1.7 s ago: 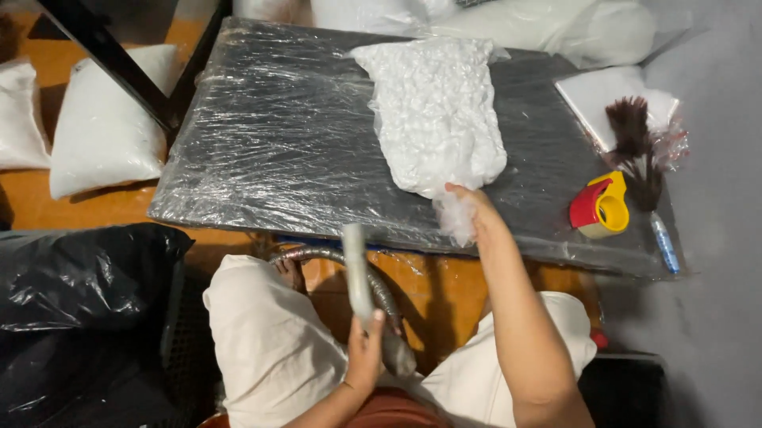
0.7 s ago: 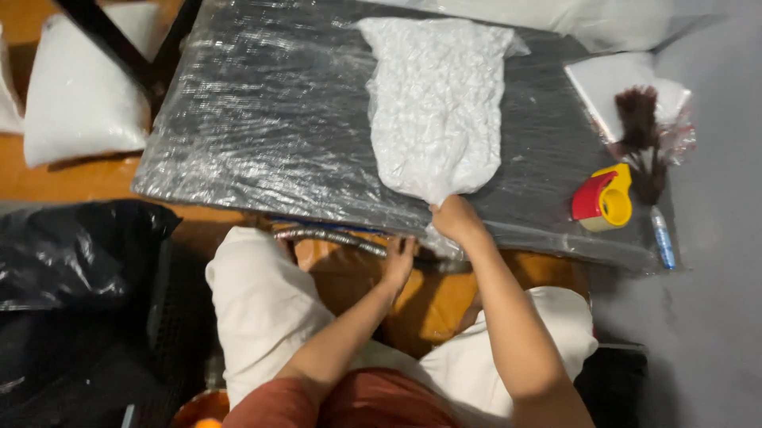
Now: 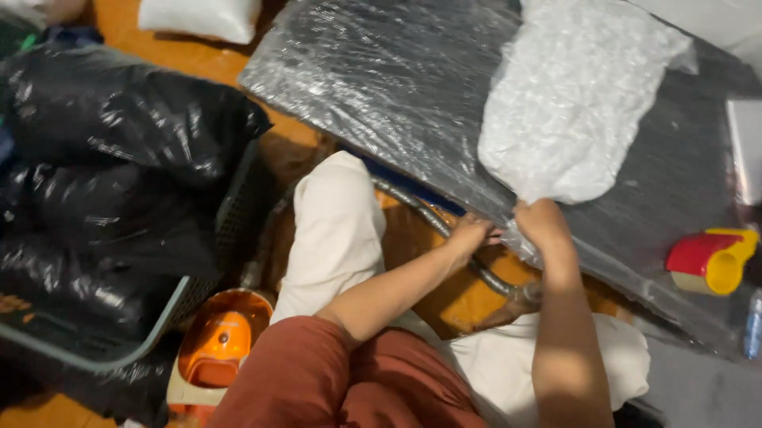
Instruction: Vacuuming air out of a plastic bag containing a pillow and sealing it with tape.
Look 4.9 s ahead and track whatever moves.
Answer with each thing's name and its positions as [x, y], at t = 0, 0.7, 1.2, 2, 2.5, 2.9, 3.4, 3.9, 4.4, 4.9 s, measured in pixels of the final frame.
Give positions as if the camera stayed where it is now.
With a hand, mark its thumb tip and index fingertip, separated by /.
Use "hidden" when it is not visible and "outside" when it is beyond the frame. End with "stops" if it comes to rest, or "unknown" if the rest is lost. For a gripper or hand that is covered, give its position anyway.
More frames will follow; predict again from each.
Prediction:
white pillow in clear plastic bag: [571, 101] [537, 132] [534, 145] [530, 132] [579, 92] [587, 97] [594, 93] [550, 74] [541, 85] [564, 63]
left hand: [490, 225]/[484, 216] [233, 299]/[241, 300] [241, 399]/[211, 399] [237, 392]/[225, 405] [380, 182]/[370, 182] [514, 119]/[484, 143] [547, 112]/[511, 123] [577, 199]/[599, 165] [505, 121]/[460, 136] [566, 118]/[538, 88]
right hand: [522, 203]/[529, 216] [522, 204]/[524, 209] [534, 198]/[556, 211] [520, 196]/[519, 207] [523, 204]/[531, 213] [531, 212]/[534, 221] [538, 209]/[540, 226] [503, 218]/[501, 222] [513, 208]/[515, 220] [497, 206]/[499, 215]

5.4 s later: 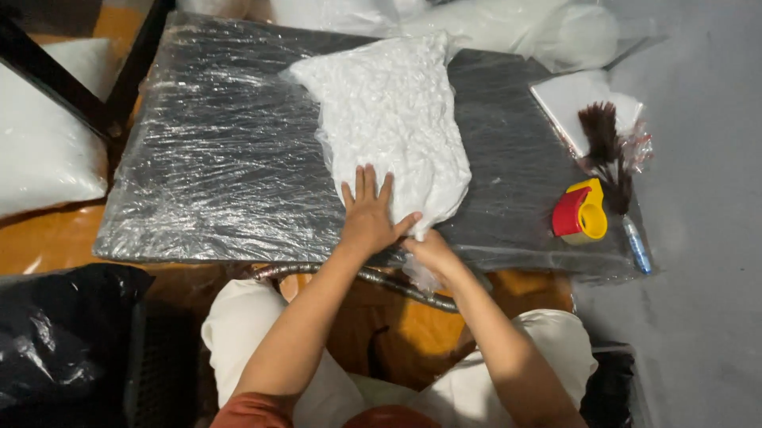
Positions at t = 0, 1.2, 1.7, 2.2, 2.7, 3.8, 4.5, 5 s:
white pillow in clear plastic bag: [393, 131] [391, 133] [393, 138] [384, 135] [395, 122] [402, 139] [395, 146] [379, 141]
left hand: [419, 214]/[389, 177] [388, 218]/[381, 234] [409, 246]/[407, 246] [405, 254]/[397, 249] [405, 249]/[403, 250] [400, 245]/[401, 249] [392, 253]/[398, 254] [379, 251]/[390, 253]
right hand: [398, 245]/[402, 239] [398, 245]/[409, 235] [400, 251]/[404, 240] [405, 262]/[409, 240] [402, 280]/[404, 251] outside outside outside

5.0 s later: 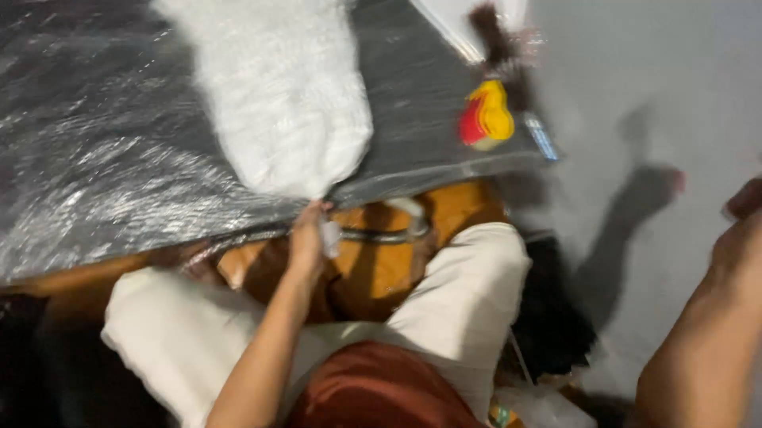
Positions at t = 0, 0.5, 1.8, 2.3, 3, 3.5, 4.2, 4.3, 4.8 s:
white pillow in clear plastic bag: [286, 86] [281, 100] [290, 110] [295, 106] [290, 109] [286, 114] [294, 116] [295, 120] [298, 121]
thin clear plastic tie strip: hidden [356, 205] [355, 209] [314, 214] [298, 228] [280, 237] [365, 209] [365, 211] [326, 226]
left hand: [314, 205]/[327, 205] [304, 204]/[327, 208] [320, 205]/[338, 219] [324, 205]/[323, 220] [323, 211]/[339, 214] [326, 218]/[341, 220] [346, 219]/[355, 224] [345, 220]/[356, 224] [338, 221]/[351, 218]
right hand: [754, 177]/[749, 189] [389, 213]/[397, 212] [380, 206]/[383, 211] [346, 229]/[353, 229] [337, 228]/[349, 221] [281, 235]/[291, 237] [382, 201]/[371, 202] [375, 201]/[365, 207] [345, 226]/[340, 233]

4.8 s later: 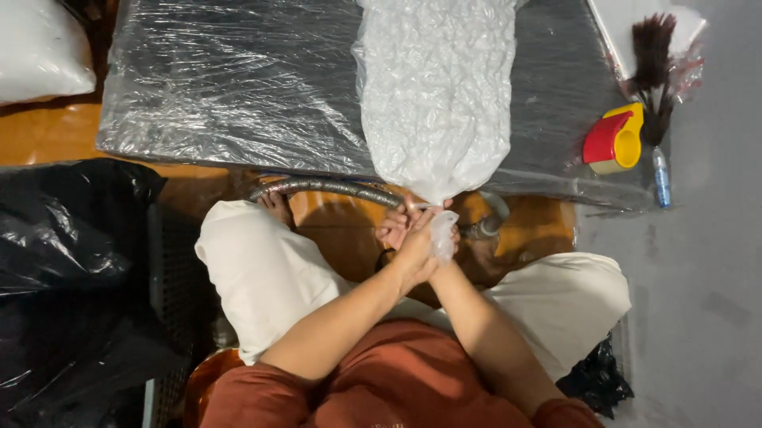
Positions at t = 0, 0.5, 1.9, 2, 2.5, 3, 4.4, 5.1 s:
white pillow in clear plastic bag: [436, 93] [436, 91] [432, 84] [433, 86] [437, 82] [452, 69] stops
left hand: [436, 207]/[448, 208] [443, 216]/[443, 209] [427, 203]/[432, 206] [427, 204]/[432, 205] [436, 217]/[437, 207] [446, 213]/[447, 200] [434, 207]/[441, 153] [433, 161]/[441, 139]
right hand: [433, 211]/[424, 216] [462, 209]/[465, 203] [424, 206]/[419, 212] [425, 207]/[422, 215] [418, 225]/[422, 207] [452, 190]/[452, 190] [466, 174]/[468, 178] [430, 190]/[451, 145]

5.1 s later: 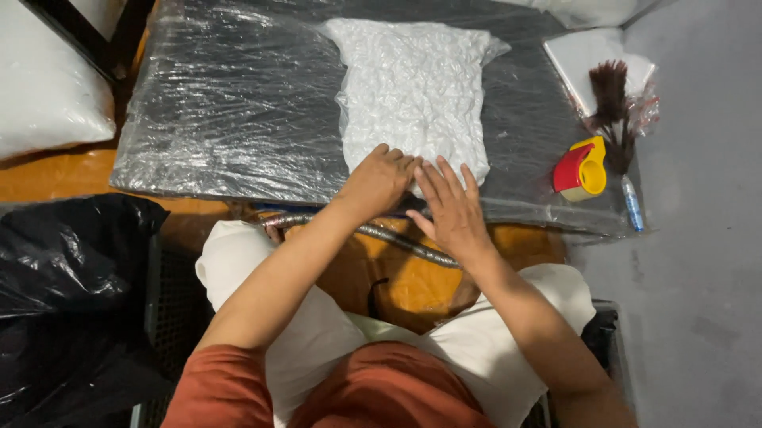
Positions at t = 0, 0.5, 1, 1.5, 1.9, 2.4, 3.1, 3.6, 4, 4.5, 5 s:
white pillow in clear plastic bag: [413, 109] [406, 122] [410, 127] [414, 130] [414, 126] [413, 120] [417, 100] [417, 111] [418, 117] [412, 151] [420, 137]
left hand: [408, 185]/[413, 165] [397, 208]/[399, 173] [409, 206]/[401, 172] [419, 232]/[429, 167] [410, 218]/[417, 165] [415, 209]/[416, 165] [434, 160]/[418, 129] [410, 189]/[419, 120] [407, 191]/[415, 130] [408, 224]/[414, 166] [423, 177]/[414, 145]
right hand: [405, 210]/[416, 167] [402, 213]/[415, 177] [413, 189]/[427, 185] [428, 185]/[429, 185] [425, 182]/[431, 161] [417, 216]/[432, 155] [429, 180]/[425, 136] [430, 171]/[429, 138] [422, 204]/[434, 127] [424, 231]/[439, 162] [435, 189]/[439, 136]

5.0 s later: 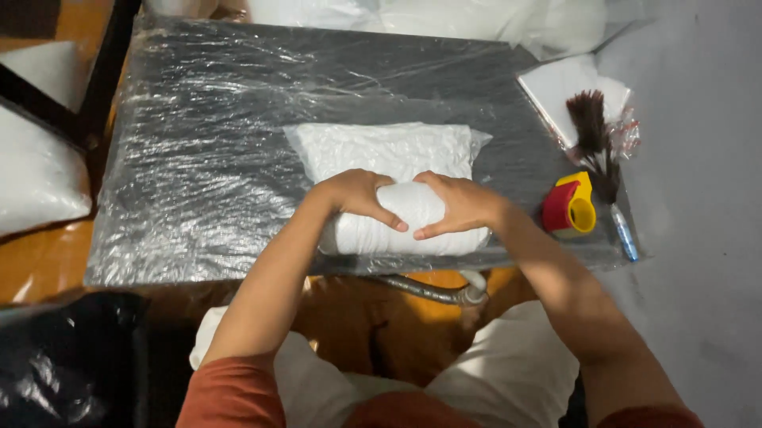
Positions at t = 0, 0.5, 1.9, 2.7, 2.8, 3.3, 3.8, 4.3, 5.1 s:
white pillow in clear plastic bag: [399, 190] [399, 182] [404, 184] [407, 162] [407, 165] [402, 167] [402, 203] [395, 230] [405, 240]
left hand: [406, 236]/[394, 196] [412, 193]/[390, 172] [421, 210]/[401, 166] [425, 132]/[400, 133] [424, 128]/[400, 129] [423, 138]/[402, 133] [422, 255]/[396, 175] [423, 232]/[393, 175] [408, 286]/[391, 207]
right hand: [420, 242]/[418, 184] [424, 219]/[420, 175] [417, 166]/[428, 158] [403, 112]/[416, 116] [397, 106]/[413, 108] [395, 109]/[417, 132] [407, 195]/[420, 171] [407, 237]/[421, 209] [415, 241]/[422, 172]

